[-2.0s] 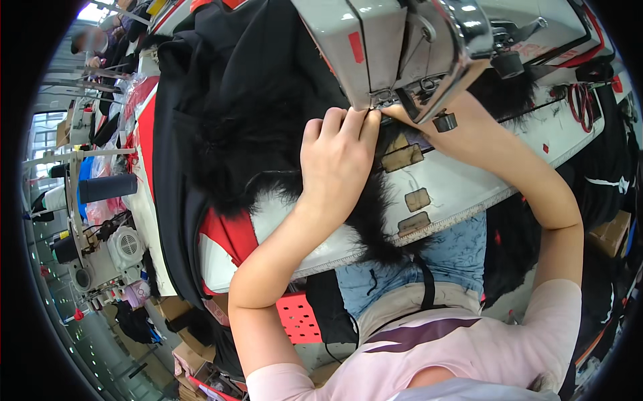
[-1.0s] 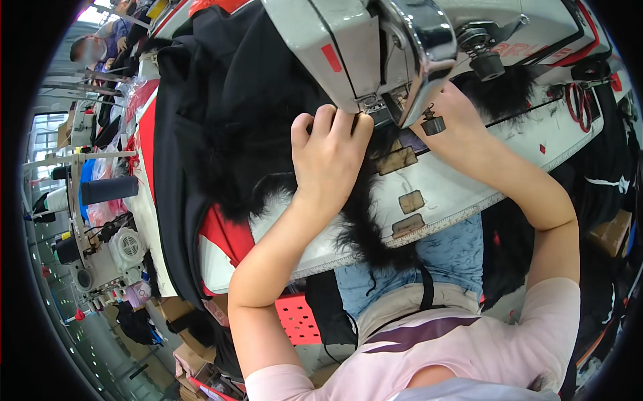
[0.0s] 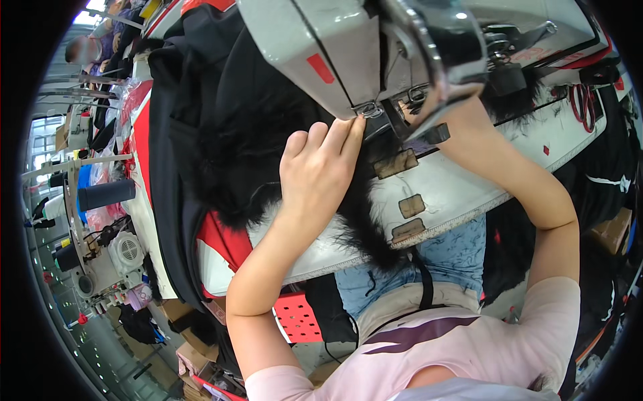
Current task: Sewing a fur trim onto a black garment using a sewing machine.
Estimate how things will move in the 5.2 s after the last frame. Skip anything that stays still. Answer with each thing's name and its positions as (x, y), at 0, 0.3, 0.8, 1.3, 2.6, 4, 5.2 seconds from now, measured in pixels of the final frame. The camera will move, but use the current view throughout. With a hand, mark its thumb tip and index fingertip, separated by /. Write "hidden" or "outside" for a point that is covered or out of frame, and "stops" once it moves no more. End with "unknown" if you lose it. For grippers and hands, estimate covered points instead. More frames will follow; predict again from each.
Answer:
black garment: (226, 105) (228, 105) (221, 103) (226, 108) (217, 108) (216, 113) (217, 121)
black fur trim: (357, 204) (355, 204) (344, 203) (347, 210) (362, 222) (352, 217) (358, 217)
left hand: (347, 143)/(357, 119) (336, 141)/(344, 122) (322, 141)/(343, 121) (340, 146)/(350, 118) (354, 147)/(359, 120) (343, 138)/(348, 117) (349, 157)/(357, 131)
right hand: (420, 127)/(417, 123) (417, 124)/(412, 117) (417, 124)/(407, 116) (416, 130)/(416, 129) (442, 102)/(422, 84) (416, 125)/(383, 98) (409, 123)/(386, 114)

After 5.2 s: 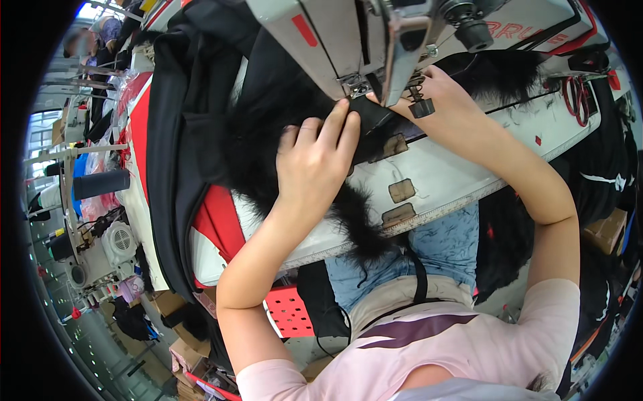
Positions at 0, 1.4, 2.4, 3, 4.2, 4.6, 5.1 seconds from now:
black garment: (213, 105) (213, 98) (208, 103) (207, 99) (208, 90) (194, 111) (195, 111)
black fur trim: (349, 203) (352, 194) (343, 204) (345, 194) (346, 186) (355, 192) (332, 202)
left hand: (341, 143)/(349, 117) (338, 128)/(343, 108) (317, 155)/(322, 120) (326, 127)/(342, 100) (306, 136)/(266, 99) (323, 164)/(295, 165) (314, 135)/(335, 103)
right hand: (401, 111)/(379, 102) (405, 97)/(403, 97) (399, 123)/(360, 118) (406, 110)/(398, 97) (412, 98)/(406, 93) (408, 99)/(399, 88) (381, 103)/(373, 93)

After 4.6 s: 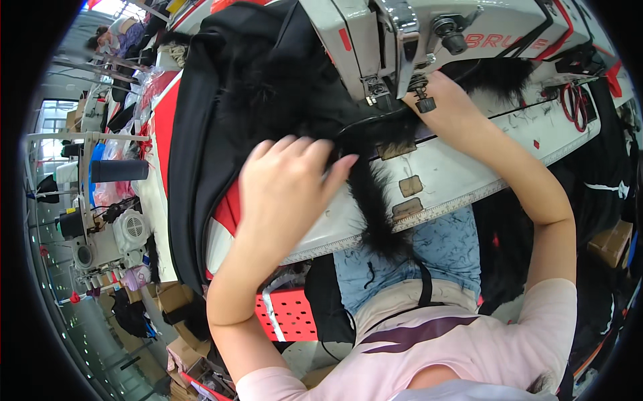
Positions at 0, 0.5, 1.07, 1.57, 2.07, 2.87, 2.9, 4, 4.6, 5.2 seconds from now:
black garment: (226, 105) (226, 106) (235, 101) (225, 105) (232, 105) (236, 98) (237, 98) (235, 94) (229, 103) (227, 104)
black fur trim: (367, 190) (346, 198) (363, 201) (348, 200) (363, 194) (360, 191) (361, 190) (359, 188) (358, 188) (364, 182)
left hand: (341, 160)/(315, 160) (332, 136)/(352, 109) (350, 153)/(353, 129) (323, 164)/(328, 149) (343, 175)/(360, 129) (347, 150)/(359, 122) (346, 149)/(358, 122) (342, 141)/(366, 113) (340, 145)/(350, 110) (329, 155)/(308, 141)
right hand: (416, 108)/(408, 98) (393, 110)/(386, 101) (406, 127)/(388, 115) (409, 126)/(384, 110) (404, 125)/(386, 110) (419, 123)/(409, 107) (420, 122)/(409, 106) (425, 114)/(417, 101) (424, 113)/(417, 105) (421, 114)/(382, 95)

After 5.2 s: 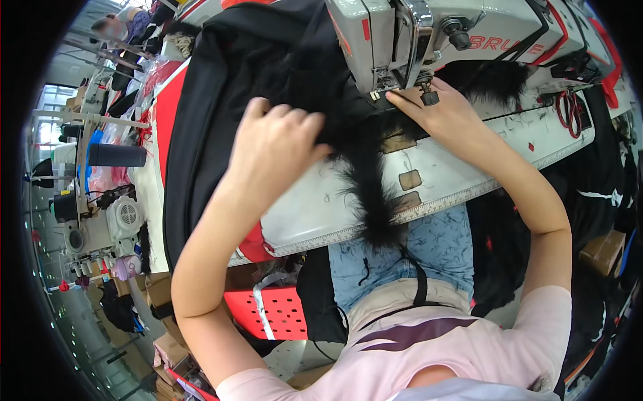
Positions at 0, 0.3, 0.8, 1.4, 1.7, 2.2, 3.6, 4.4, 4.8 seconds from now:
black fur trim: (366, 175) (365, 181) (367, 187) (367, 184) (364, 183) (368, 185) (357, 183) (359, 175) (350, 173)
left hand: (333, 147)/(313, 132) (357, 140)/(356, 119) (353, 150)/(357, 136) (353, 145)/(363, 116) (354, 141)/(365, 114) (357, 140)/(365, 116) (324, 162)/(337, 140) (319, 137)/(324, 132) (319, 155)/(322, 148)
right hand: (423, 114)/(387, 93) (412, 119)/(382, 99) (404, 122)/(400, 113) (413, 130)/(404, 120) (413, 130)/(410, 124) (417, 129)/(412, 122) (381, 165)/(360, 142) (383, 167)/(368, 148) (383, 208)/(362, 190)

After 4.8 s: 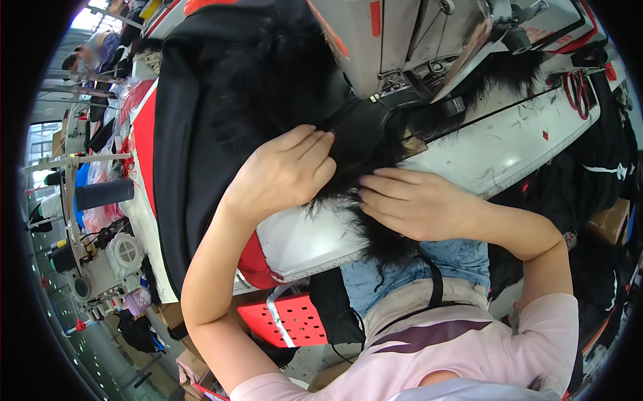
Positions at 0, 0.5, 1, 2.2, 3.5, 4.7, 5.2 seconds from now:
black garment: (211, 110) (213, 113) (215, 114) (216, 109) (216, 104) (216, 102) (220, 96)
black fur trim: (354, 185) (370, 184) (379, 183) (380, 189) (365, 183) (369, 192) (362, 188)
left hand: (316, 170)/(319, 160) (346, 173)/(359, 145) (357, 188)/(368, 146) (354, 195)/(367, 148) (337, 167)/(358, 125) (358, 137)/(370, 114) (347, 145)/(361, 122)
right hand: (394, 219)/(370, 203) (392, 226)/(374, 210) (388, 236)/(367, 219) (427, 126)/(397, 106) (429, 118)/(420, 113) (457, 118)/(443, 100) (431, 121)/(402, 101)

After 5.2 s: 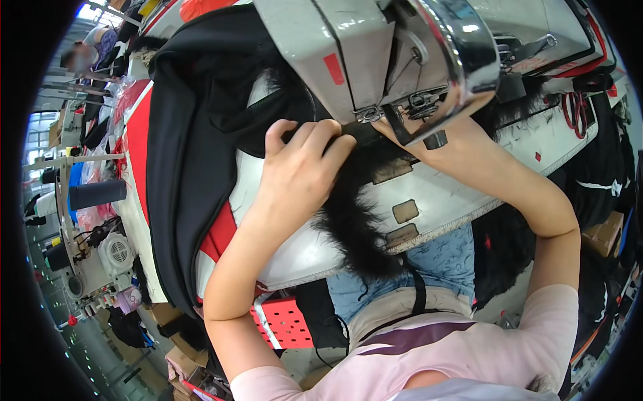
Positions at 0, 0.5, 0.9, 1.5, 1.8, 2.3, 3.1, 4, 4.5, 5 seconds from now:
black fur trim: (344, 206) (340, 207) (330, 210) (331, 210) (330, 211) (354, 189) (322, 218) (339, 212) stops
left hand: (331, 161)/(345, 139) (324, 152)/(341, 133) (325, 161)/(347, 140) (327, 156)/(349, 131) (325, 151)/(343, 129) (302, 127)/(313, 112) (314, 159)/(331, 133) (332, 149)/(350, 125) (338, 149)/(346, 131) (340, 147)/(346, 130)
right hand: (417, 140)/(388, 120) (415, 145)/(409, 140) (428, 152)/(426, 148) (423, 150)/(413, 138) (420, 148)/(408, 139) (425, 140)/(416, 129) (410, 131)/(400, 124) (438, 138)/(432, 129) (429, 136)/(424, 129) (429, 129)/(429, 127)

